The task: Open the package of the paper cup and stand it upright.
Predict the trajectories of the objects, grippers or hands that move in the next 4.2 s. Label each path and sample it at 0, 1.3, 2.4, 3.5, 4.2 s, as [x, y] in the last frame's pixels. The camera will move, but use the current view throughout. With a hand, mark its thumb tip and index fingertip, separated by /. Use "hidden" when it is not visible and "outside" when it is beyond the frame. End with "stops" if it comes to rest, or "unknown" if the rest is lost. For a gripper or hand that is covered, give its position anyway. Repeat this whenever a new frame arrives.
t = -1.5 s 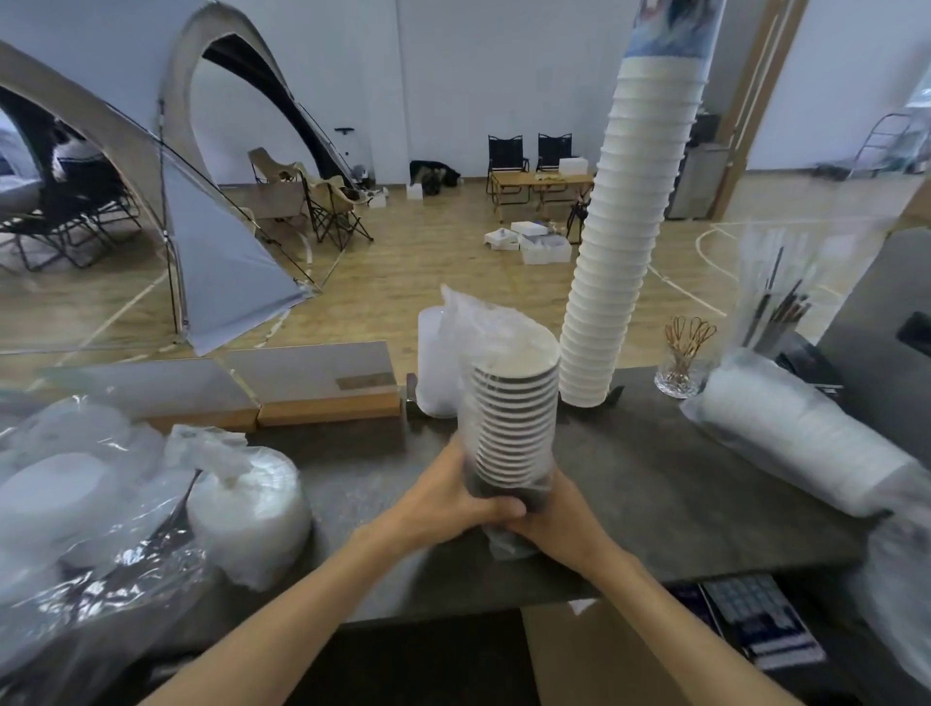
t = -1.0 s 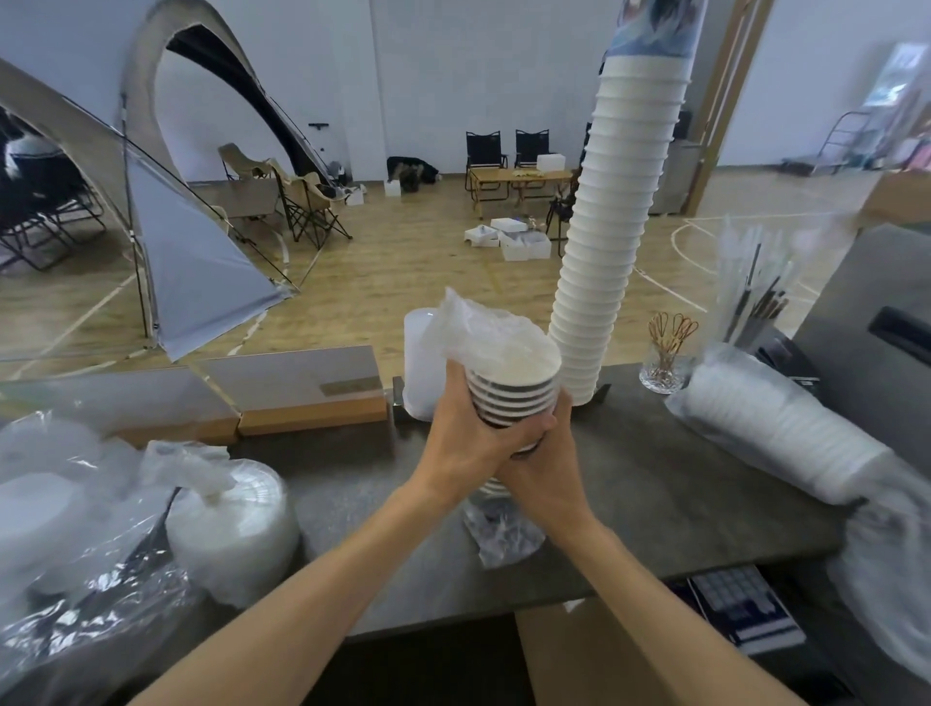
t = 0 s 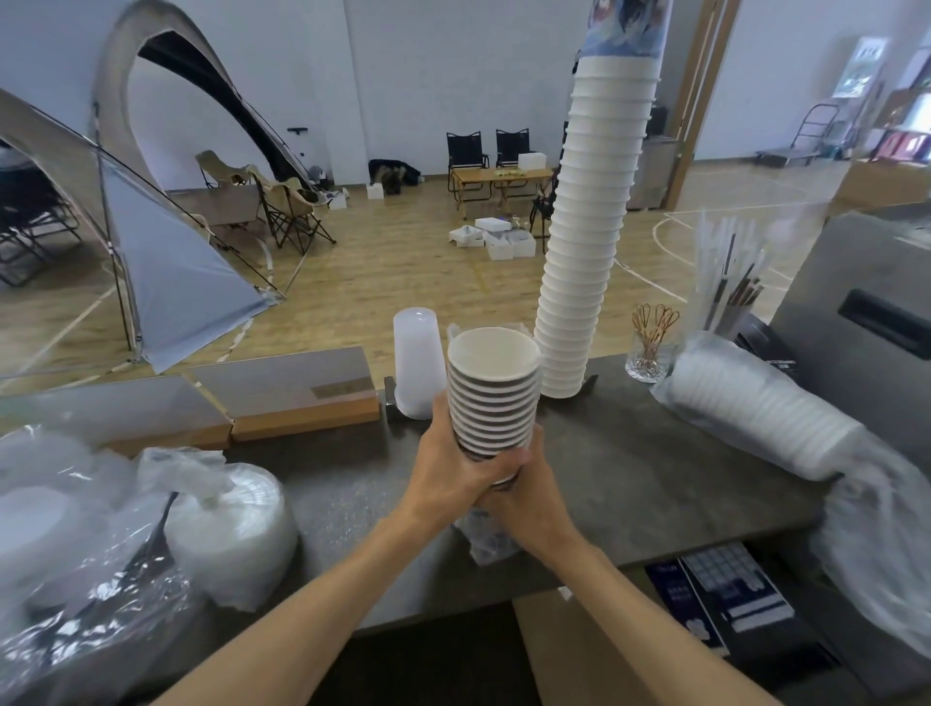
stack of black paper cups: [493, 412] [570, 353] [494, 315] [492, 328] [498, 344]
thin plastic paper-cup wrapper: [490, 517] [695, 445] [535, 307] [540, 323] [534, 272]
left hand: [529, 454]/[473, 388] [545, 402]/[513, 321] [536, 348]/[489, 324] [530, 363]/[489, 338] [485, 290]/[472, 231]
right hand: [464, 488]/[495, 424] [601, 348]/[625, 287] [494, 251]/[495, 238] [494, 274]/[497, 265] [504, 233]/[488, 212]

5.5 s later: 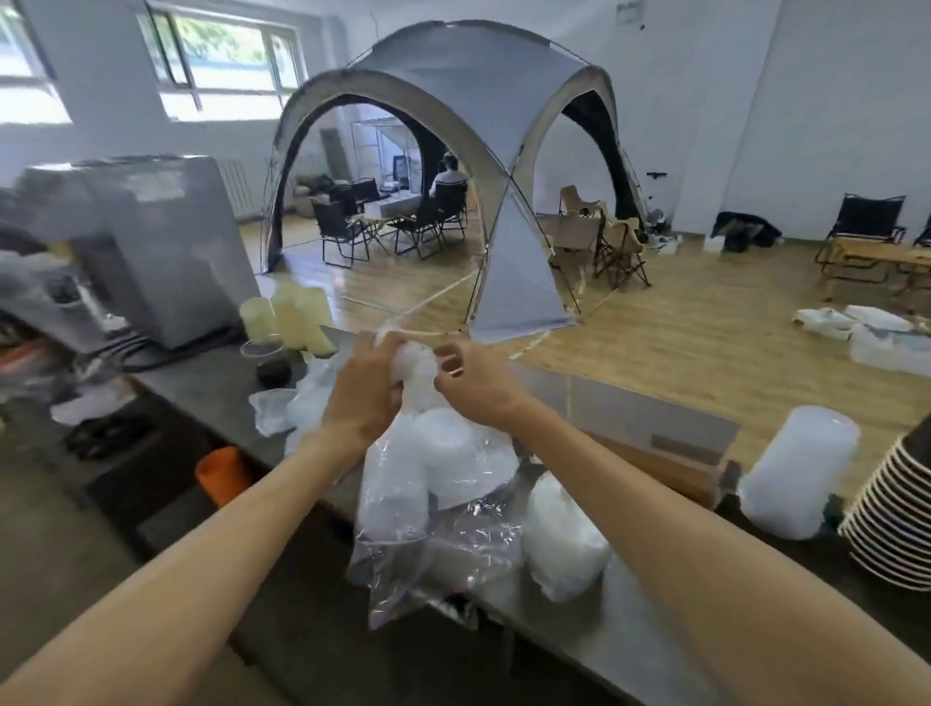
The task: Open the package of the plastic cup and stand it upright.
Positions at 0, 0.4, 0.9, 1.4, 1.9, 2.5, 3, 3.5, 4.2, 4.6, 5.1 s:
thin plastic paper-cup wrapper: [413, 371] [350, 401] [325, 405] [304, 413] [304, 413] [304, 413] [304, 413] [304, 413] [290, 509] [353, 601] [341, 616]
large clear zip bag: [433, 495] [433, 495] [433, 495] [443, 481] [438, 476] [446, 477] [456, 472] [456, 480] [460, 461] hidden hidden
tall stack of frosted plastic cups: [393, 480] [393, 480] [393, 480] [393, 480] [383, 465] [394, 448] [406, 456] [429, 471] [408, 455] hidden hidden
knotted bag of cup lids: [564, 533] [567, 531] [571, 529] [583, 528] stops
left hand: [396, 384]/[407, 343] [371, 412]/[360, 373] [372, 431]/[368, 396] [419, 479]/[405, 439] [395, 464]/[402, 449] [390, 442]/[398, 451] [403, 440]/[428, 396] [411, 419]/[418, 375] [369, 445]/[363, 406] [336, 604]/[305, 576] [332, 607]/[313, 567]
right hand: [438, 379]/[436, 357] [492, 468]/[513, 452] [502, 461]/[514, 456] [400, 565]/[420, 592] [426, 550]/[435, 511] [391, 482]/[463, 460] [402, 454]/[447, 434] [446, 468]/[469, 455] [374, 472]/[401, 455] unknown

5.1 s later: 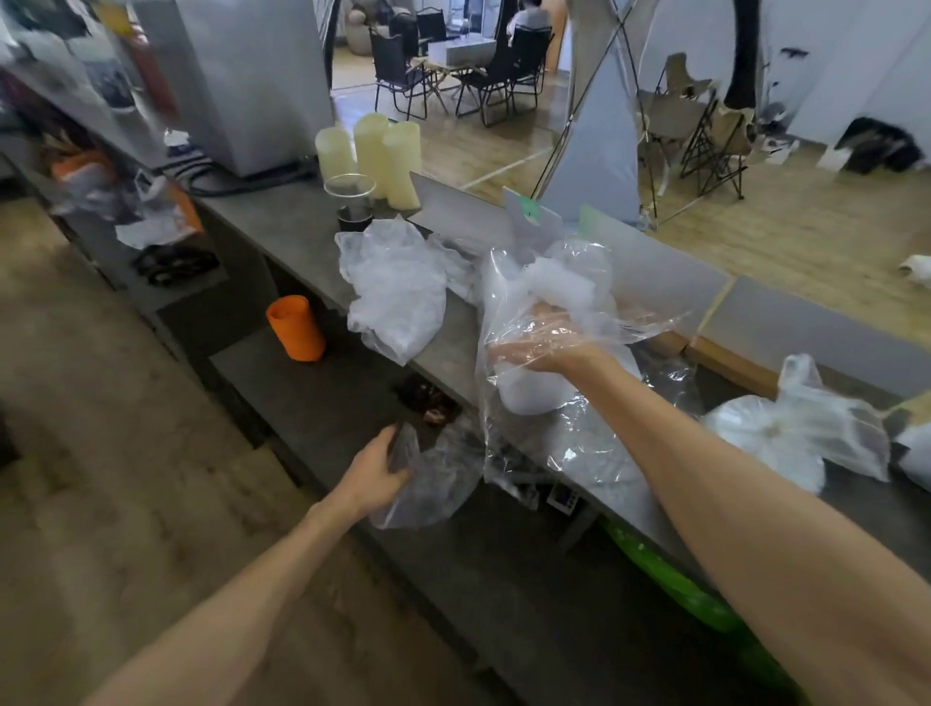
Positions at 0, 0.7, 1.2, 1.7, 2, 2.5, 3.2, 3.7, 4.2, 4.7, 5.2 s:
large clear zip bag: hidden [571, 363] [553, 364] [565, 375] [569, 334] stops
tall stack of frosted plastic cups: hidden [570, 387] [703, 505] outside outside outside outside outside outside outside outside
left hand: [418, 467]/[397, 427] [521, 315]/[512, 296] [548, 348]/[538, 312] [626, 362]/[630, 325] outside outside outside outside outside outside outside

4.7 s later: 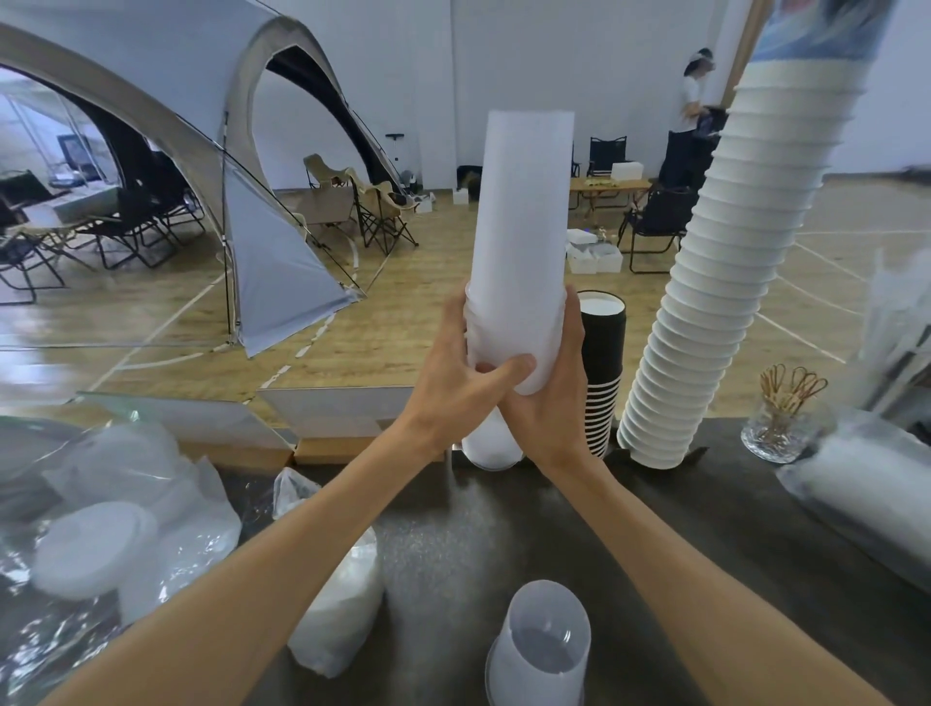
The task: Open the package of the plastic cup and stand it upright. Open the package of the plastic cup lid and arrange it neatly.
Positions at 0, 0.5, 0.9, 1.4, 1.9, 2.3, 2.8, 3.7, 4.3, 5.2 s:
tall stack of frosted plastic cups: [519, 250] [518, 182] [484, 285] [491, 355] [492, 359] [481, 371] stops
short stack of frosted plastic cups: [540, 648] [540, 648] [540, 648] [540, 648] [540, 648] [544, 430] [491, 244] [481, 295] stops
knotted bag of cup lids: [335, 597] [335, 597] [335, 597] [335, 597] [335, 597] [335, 597] [335, 597] [335, 597] [364, 569] [418, 623]
left hand: [531, 357]/[486, 287] [525, 302]/[479, 229] [514, 306]/[457, 276] [512, 356]/[465, 324] [531, 398]/[486, 340] [542, 329]/[554, 325] [460, 164]/[491, 212] [276, 554]/[268, 472] [364, 547]/[347, 518] [414, 612]/[409, 605]
right hand: [473, 360]/[564, 280] [471, 303]/[575, 227] [453, 372]/[529, 319] [491, 432]/[523, 385] [540, 687]/[546, 561] [522, 437]/[546, 356] [458, 231]/[486, 182] [313, 576]/[336, 475] [392, 494]/[379, 483] [401, 622]/[430, 652]

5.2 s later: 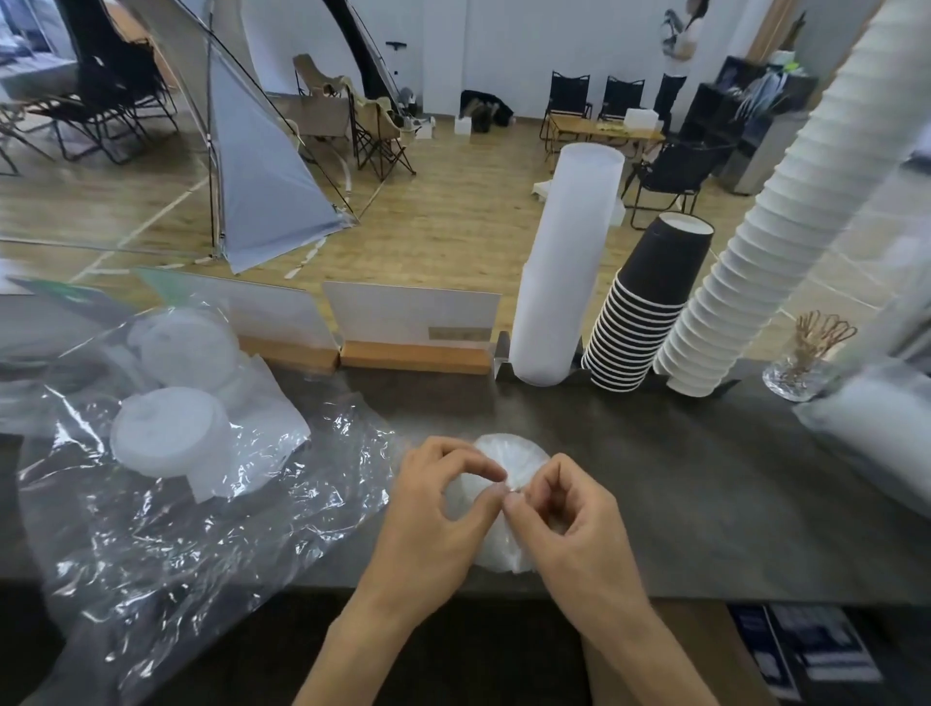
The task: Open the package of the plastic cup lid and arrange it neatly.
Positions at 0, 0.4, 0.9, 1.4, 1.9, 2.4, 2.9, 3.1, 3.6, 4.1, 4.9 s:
knotted bag of cup lids: [499, 502] [514, 511] [511, 513] [502, 527] [502, 523] [494, 527] [496, 530] [489, 528] [504, 535] [485, 528] [493, 544]
left hand: [508, 488]/[508, 481] [510, 509]/[507, 498] [500, 503]/[504, 496] [489, 522]/[495, 517] [486, 501]/[488, 504] [481, 501]/[480, 503] [485, 491]/[482, 496] [484, 493]/[483, 494] [500, 491]/[509, 489] [503, 490]/[495, 481] [495, 524]/[513, 509]
right hand: [500, 494]/[531, 519] [516, 527]/[539, 539] [512, 507]/[502, 494] [491, 519]/[497, 513] [496, 501]/[502, 502] [493, 500]/[494, 502] [494, 485]/[496, 499] [497, 485]/[497, 496] [513, 489]/[510, 494] [502, 487]/[508, 492] [511, 514]/[508, 514]

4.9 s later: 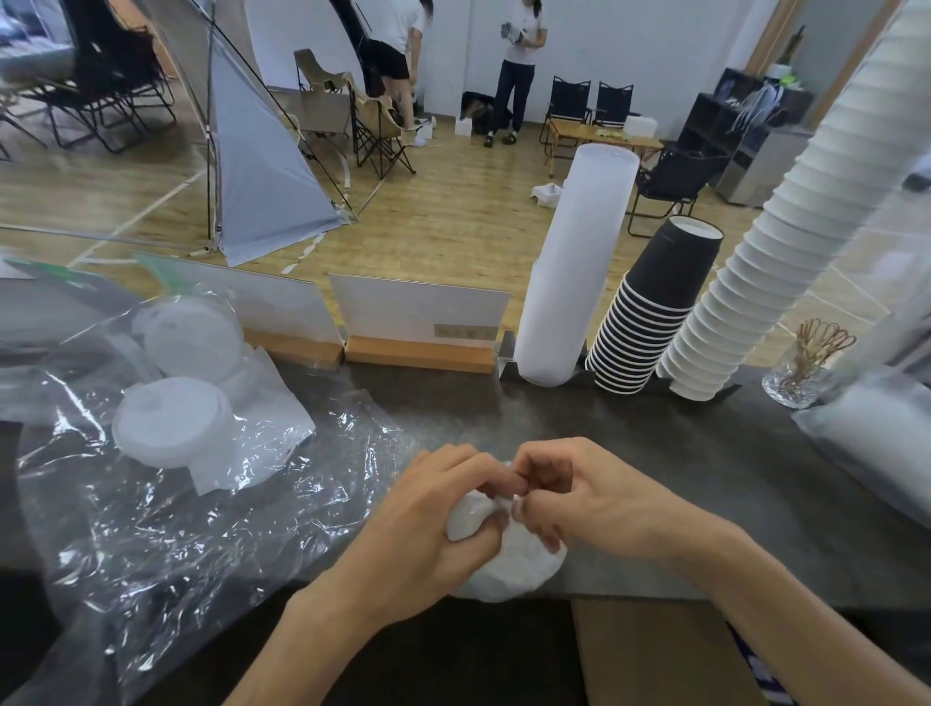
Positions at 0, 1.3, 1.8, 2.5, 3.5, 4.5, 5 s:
knotted bag of cup lids: [502, 539] [509, 530] [514, 521] [504, 528] [521, 469] [531, 472] [552, 476]
left hand: [503, 519]/[524, 503] [515, 498]/[511, 495] [533, 491]/[528, 489] [516, 490]/[517, 485] [535, 451]/[530, 454] [551, 462]/[552, 455] [563, 479]/[571, 483]
right hand: [519, 509]/[517, 509] [512, 487]/[506, 481] [517, 464]/[515, 481] [508, 470]/[507, 484] [540, 445]/[532, 452] [554, 429]/[547, 437] [591, 423]/[582, 425]

